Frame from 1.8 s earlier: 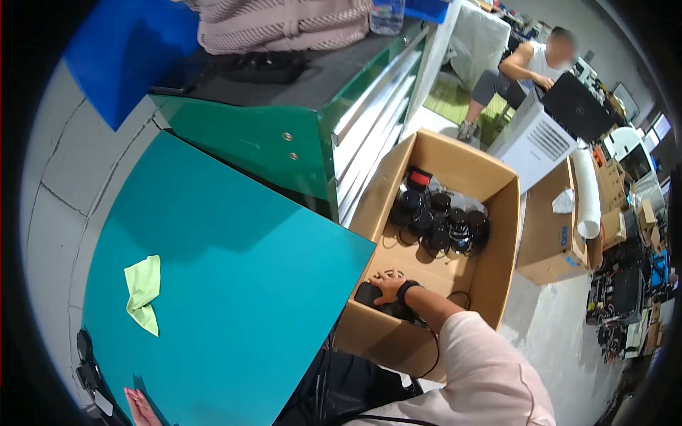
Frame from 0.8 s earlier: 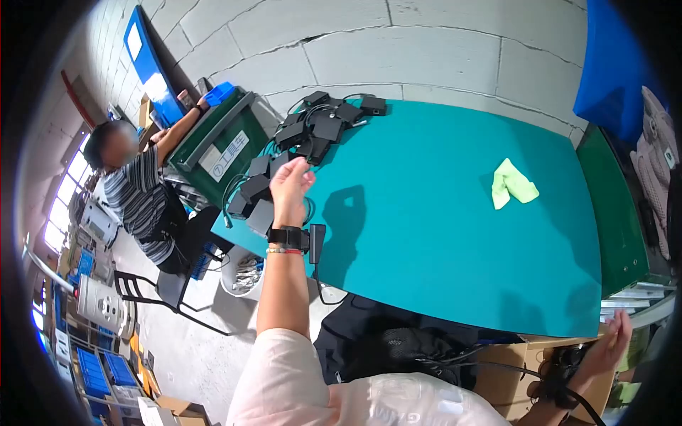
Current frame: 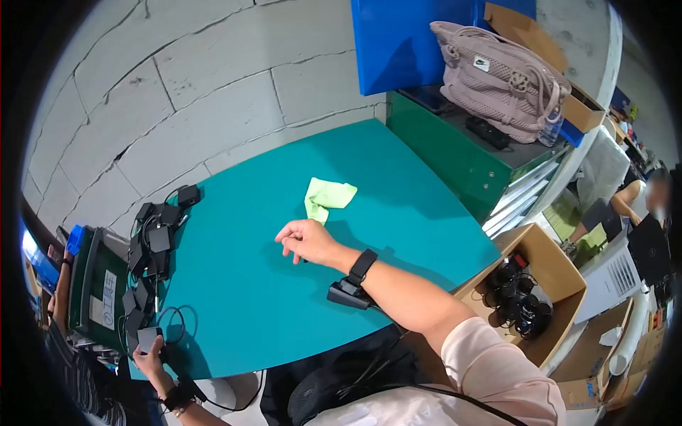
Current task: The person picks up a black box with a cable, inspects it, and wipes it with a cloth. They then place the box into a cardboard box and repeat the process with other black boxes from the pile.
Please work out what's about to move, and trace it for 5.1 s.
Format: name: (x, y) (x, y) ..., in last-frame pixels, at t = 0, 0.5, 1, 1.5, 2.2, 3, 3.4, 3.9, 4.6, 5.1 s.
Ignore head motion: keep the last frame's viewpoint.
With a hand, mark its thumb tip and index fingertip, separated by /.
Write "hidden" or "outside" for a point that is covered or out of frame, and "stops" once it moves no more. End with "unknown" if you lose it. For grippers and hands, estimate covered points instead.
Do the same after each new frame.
black box with cable: (148, 340) (237, 231) (264, 226) (266, 223) (261, 236) (253, 249) (258, 244) (251, 236) (251, 234) (271, 243)
left hand: (157, 337)/(144, 338) (220, 222)/(232, 222) (238, 231)/(248, 225) (248, 234)/(254, 227) (255, 232)/(261, 230) (241, 241)/(246, 236) (243, 234)/(250, 236) (240, 233)/(257, 227) (235, 231)/(251, 227) (262, 236)/(266, 240)
right hand: (284, 240)/(279, 240) (274, 243)/(273, 230) (281, 231)/(278, 225) (285, 218)/(280, 219) (275, 229)/(272, 220) (359, 152)/(348, 145) (354, 156)/(350, 150) (355, 158)/(339, 153) (293, 220)/(280, 211) (286, 224)/(286, 210)

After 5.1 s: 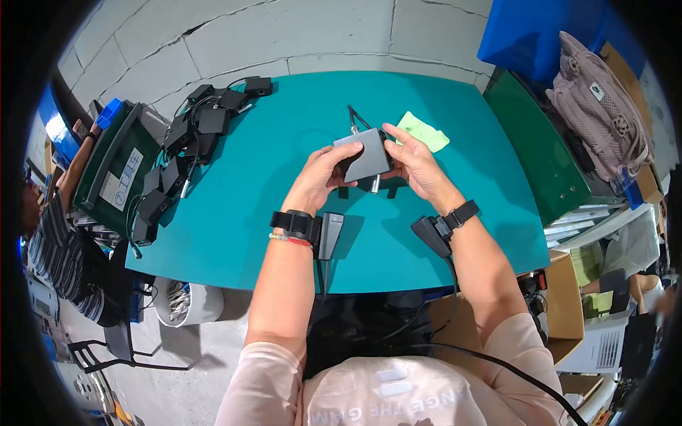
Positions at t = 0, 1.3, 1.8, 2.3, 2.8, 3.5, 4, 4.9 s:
light green cloth: (424, 132) (372, 120) (394, 118) (373, 156) (422, 127) stops
black box with cable: (362, 155) (358, 158) (353, 146) (337, 143) (379, 167) (400, 154) (587, 273) (471, 333)
left hand: (358, 143)/(354, 151) (363, 141)/(354, 138) (341, 126)/(339, 130) (315, 128)/(334, 129) (369, 153)/(378, 150) (346, 135)/(364, 145) (342, 147)/(351, 146) (335, 144)/(348, 145)
right hand: (389, 141)/(383, 130) (385, 145)/(393, 134) (412, 122)/(410, 116) (394, 149)/(382, 145) (387, 141)/(378, 143) (402, 135)/(391, 139) (598, 275)/(591, 270) (476, 331)/(471, 332)

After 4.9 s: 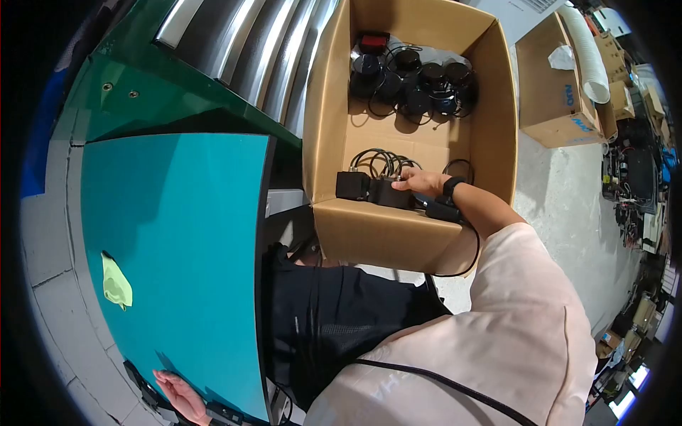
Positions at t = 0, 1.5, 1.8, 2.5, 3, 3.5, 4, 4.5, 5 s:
black box with cable: outside outside outside outside outside outside (159, 425) (180, 412) (181, 416)
left hand: (158, 386)/(154, 370) (159, 385)/(155, 370) (158, 384)/(154, 370) outside outside outside outside (195, 424)/(168, 417) outside/(168, 412)
right hand: (391, 187)/(393, 185) (362, 183)/(363, 178) (362, 161)/(360, 159) outside (161, 381)/(165, 381) (163, 382)/(167, 382) (148, 394)/(160, 387) (177, 417)/(171, 405) (113, 306)/(111, 302)

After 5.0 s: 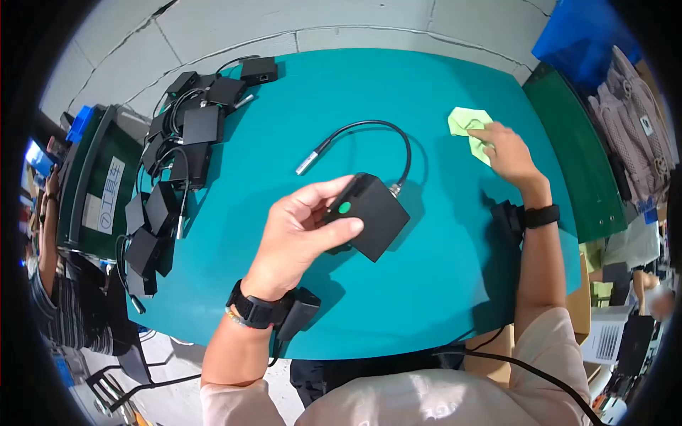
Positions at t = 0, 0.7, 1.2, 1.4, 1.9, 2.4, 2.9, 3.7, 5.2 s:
light green cloth: (472, 130) (352, 212) (385, 200) (466, 101) (505, 142) stops
black box with cable: (370, 216) (353, 246) (398, 238) (398, 220) (335, 236) (378, 267) (381, 194) (396, 234) (378, 229)
left hand: (357, 225)/(351, 178) (364, 238)/(362, 198) (362, 226)/(345, 177) (360, 213)/(365, 181) (307, 247)/(318, 192) (337, 275)/(360, 183) (354, 211)/(347, 179) (373, 261)/(374, 218) (377, 243)/(373, 208)
right hand: (486, 138)/(479, 128) (392, 228)/(372, 218) (442, 193)/(443, 179) (523, 120)/(527, 113) (419, 181)/(412, 141) (428, 163)/(417, 170) (451, 139)/(428, 139) (441, 150)/(424, 129) (396, 216)/(412, 197)

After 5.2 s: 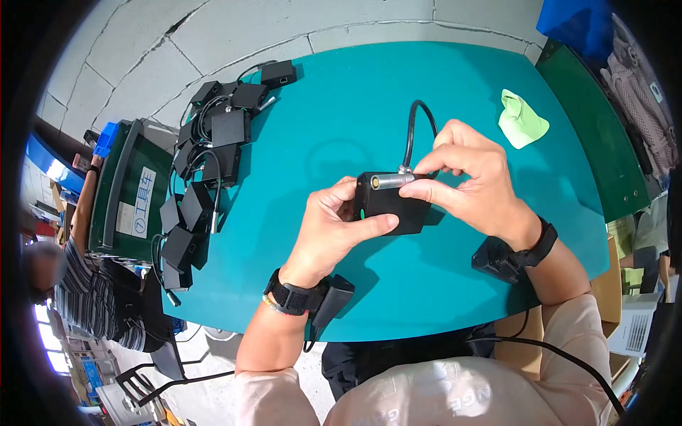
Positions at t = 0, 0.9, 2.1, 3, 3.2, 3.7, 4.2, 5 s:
black box with cable: (392, 202) (382, 198) (547, 341) (533, 342) (533, 342) hidden hidden hidden
black box with cable: (178, 247) (178, 247) (178, 247) (178, 247) (178, 247) (178, 247) (175, 242) (418, 147)
left hand: (396, 219)/(391, 188) (382, 204)/(380, 181) (380, 179)/(385, 174) (388, 173)/(388, 187) (374, 177)/(377, 183) (303, 183)/(299, 183) (184, 234)/(154, 237) (425, 197)/(390, 85)
right hand: (411, 192)/(425, 174) (424, 182)/(424, 171) (548, 340)/(548, 339) (525, 344)/(528, 339) (544, 345)/(544, 338) (637, 251)/(639, 234) (393, 190)/(383, 192) (485, 105)/(433, 74)

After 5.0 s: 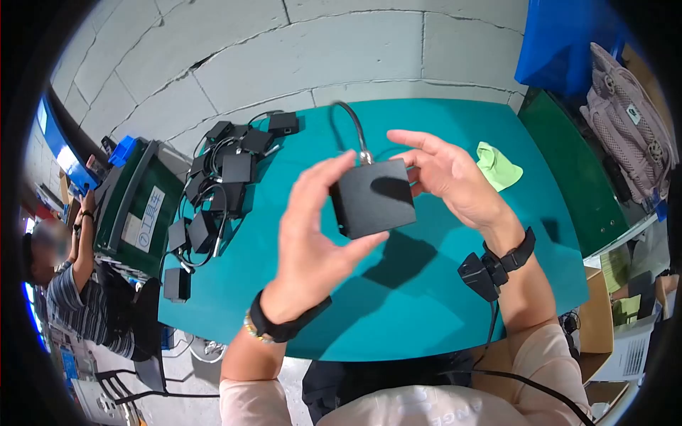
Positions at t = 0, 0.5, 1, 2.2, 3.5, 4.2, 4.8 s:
light green cloth: (498, 167) (498, 167) (467, 160) (383, 196) (451, 137) (416, 167) (416, 167)
black box with cable: (374, 198) (375, 184) (367, 186) (351, 197) (344, 187) (336, 180) (372, 226)
left hand: (378, 236)/(350, 155) (373, 209)/(368, 191) (368, 209)/(361, 199) (365, 205)/(363, 190) (322, 180)/(359, 179) (317, 182)/(347, 182) (379, 232)/(378, 210)
right hand: (419, 166)/(392, 141) (427, 170)/(423, 143) (472, 154)/(469, 145) (398, 197)/(392, 190) (469, 134)/(476, 124) (442, 126)/(428, 140) (414, 147)/(407, 135)

